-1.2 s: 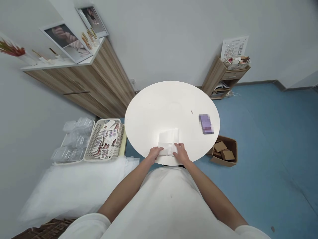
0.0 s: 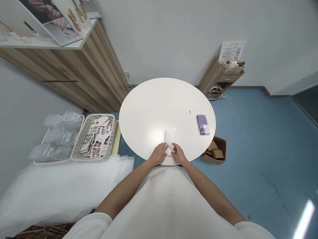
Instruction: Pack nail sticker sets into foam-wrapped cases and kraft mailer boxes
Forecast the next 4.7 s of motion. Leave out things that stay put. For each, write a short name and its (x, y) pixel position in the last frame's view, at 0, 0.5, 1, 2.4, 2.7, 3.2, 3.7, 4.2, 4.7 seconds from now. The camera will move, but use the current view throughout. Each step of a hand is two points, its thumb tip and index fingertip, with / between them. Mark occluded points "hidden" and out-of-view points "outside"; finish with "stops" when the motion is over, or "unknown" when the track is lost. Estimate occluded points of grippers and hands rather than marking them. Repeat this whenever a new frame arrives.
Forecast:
white foam-wrapped case: (170, 141) (170, 142) (169, 148) (169, 145) (169, 145) (149, 135) (131, 127) stops
left hand: (166, 154)/(169, 147) (167, 158)/(171, 145) (166, 156)/(169, 154) (164, 150)/(162, 147) (165, 149)/(163, 147) (144, 142)/(143, 138) (125, 134)/(126, 130) (126, 134)/(126, 129) (128, 142)/(122, 138)
right hand: (173, 153)/(172, 143) (170, 158)/(169, 144) (172, 156)/(172, 156) (176, 158)/(175, 146) (178, 151)/(176, 145) (154, 141)/(154, 136) (132, 132)/(135, 126) (132, 132)/(134, 126) (139, 140)/(141, 131)

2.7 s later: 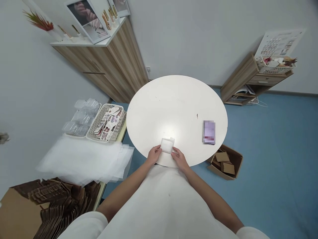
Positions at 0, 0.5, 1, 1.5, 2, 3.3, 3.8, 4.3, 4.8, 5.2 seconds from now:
white foam-wrapped case: (167, 145) (150, 131) (136, 120) stops
kraft mailer box: (17, 216) (17, 216) (17, 216) (17, 216) (17, 216) (33, 216) (17, 222) (10, 223) (33, 219) (61, 203)
left hand: (161, 149)/(161, 146) (143, 137)/(144, 133) (129, 126)/(131, 122) (130, 126)/(131, 121) (129, 133)/(126, 129) outside outside outside outside outside
right hand: (173, 154)/(173, 148) (152, 138)/(154, 133) (134, 126)/(139, 120) (134, 126)/(138, 120) (138, 134)/(143, 126) (35, 212)/(36, 202) outside outside/(19, 216) (41, 207)/(49, 198) (62, 196)/(63, 186)

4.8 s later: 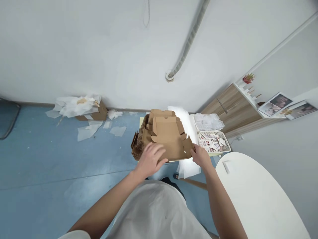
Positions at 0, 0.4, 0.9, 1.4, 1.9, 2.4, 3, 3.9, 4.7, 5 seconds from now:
kraft mailer box: (169, 138) (177, 148) (230, 183) (258, 226) (250, 221) (251, 220) (250, 220) (246, 217) (238, 212) (241, 214)
left hand: (166, 159)/(166, 152) (155, 157)/(151, 151) (210, 175)/(206, 169) (243, 201)/(242, 198) (236, 195)/(234, 193) (238, 197)/(239, 192) (226, 214)/(239, 208) (224, 211)/(241, 213) (220, 190)/(220, 190) (225, 201)/(225, 197)
right hand: (193, 150)/(190, 147) (201, 160)/(199, 152) (253, 214)/(250, 200) outside outside outside outside/(256, 235) (243, 231)/(258, 236) (223, 222)/(241, 220) (223, 219)/(240, 217)

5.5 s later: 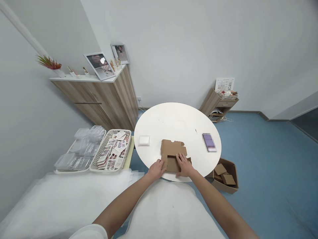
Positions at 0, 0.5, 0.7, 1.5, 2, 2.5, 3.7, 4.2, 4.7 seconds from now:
kraft mailer box: (173, 156) (172, 157) (172, 156) (174, 156) (178, 155) (188, 155) (188, 144) stops
left hand: (165, 169)/(164, 165) (166, 172)/(162, 170) (168, 172)/(163, 167) (166, 173)/(166, 153) (174, 174)/(171, 154) (184, 173)/(180, 152) (185, 161)/(176, 152) (178, 164)/(171, 156) (150, 152)/(147, 148)
right hand: (177, 178)/(176, 155) (175, 179)/(175, 155) (175, 178)/(175, 154) (187, 167)/(195, 158) (190, 160)/(190, 158) (199, 163)/(199, 161) (196, 162)/(197, 153) (197, 161)/(201, 152) (168, 156)/(167, 152)

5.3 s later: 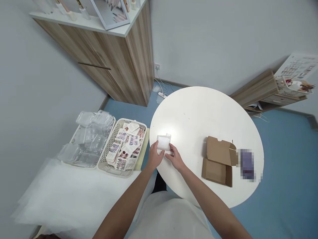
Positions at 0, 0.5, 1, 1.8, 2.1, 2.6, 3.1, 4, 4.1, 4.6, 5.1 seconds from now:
white foam-wrapped case: (163, 142) (179, 158) (218, 170) (214, 169) (214, 169) (214, 169) (214, 169) hidden hidden hidden hidden
kraft mailer box: (219, 162) (219, 162) (219, 162) (219, 162) (218, 162) (218, 162) (219, 163) (222, 179) (220, 177) (217, 176) (220, 177)
left hand: (163, 150)/(158, 141) (175, 160)/(173, 157) (217, 178)/(213, 168) (211, 176)/(205, 165) (210, 176)/(205, 168) (204, 149)/(200, 148) (206, 150)/(206, 149) (216, 183)/(210, 174) (215, 184)/(209, 176) (211, 193)/(203, 172) (212, 188)/(205, 170)
right hand: (167, 154)/(169, 144) (185, 165)/(186, 161) (227, 182)/(224, 177) (231, 181)/(228, 172) (230, 182)/(226, 172) (247, 161)/(233, 159) (252, 160)/(231, 154) (240, 189)/(231, 177) (234, 188)/(227, 178) (228, 194)/(229, 178) (237, 191)/(233, 174)

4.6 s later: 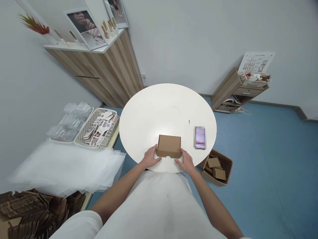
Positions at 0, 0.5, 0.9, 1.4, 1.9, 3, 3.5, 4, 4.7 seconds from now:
kraft mailer box: (169, 146) (168, 145) (166, 141) (166, 138) (167, 139) (160, 146) (160, 148) (176, 151) (249, 177)
left hand: (161, 158)/(158, 145) (160, 153)/(156, 141) (158, 141)/(156, 136) (157, 138)/(157, 131) (156, 138)/(158, 133) (151, 149)/(152, 141) (151, 150)/(149, 143) (168, 154)/(167, 144) (240, 177)/(236, 164)
right hand: (176, 159)/(180, 148) (179, 153)/(180, 143) (178, 139)/(177, 141) (178, 134)/(177, 139) (179, 137)/(177, 134) (169, 153)/(172, 147) (170, 155)/(175, 150) (185, 160)/(189, 152) (252, 188)/(258, 188)

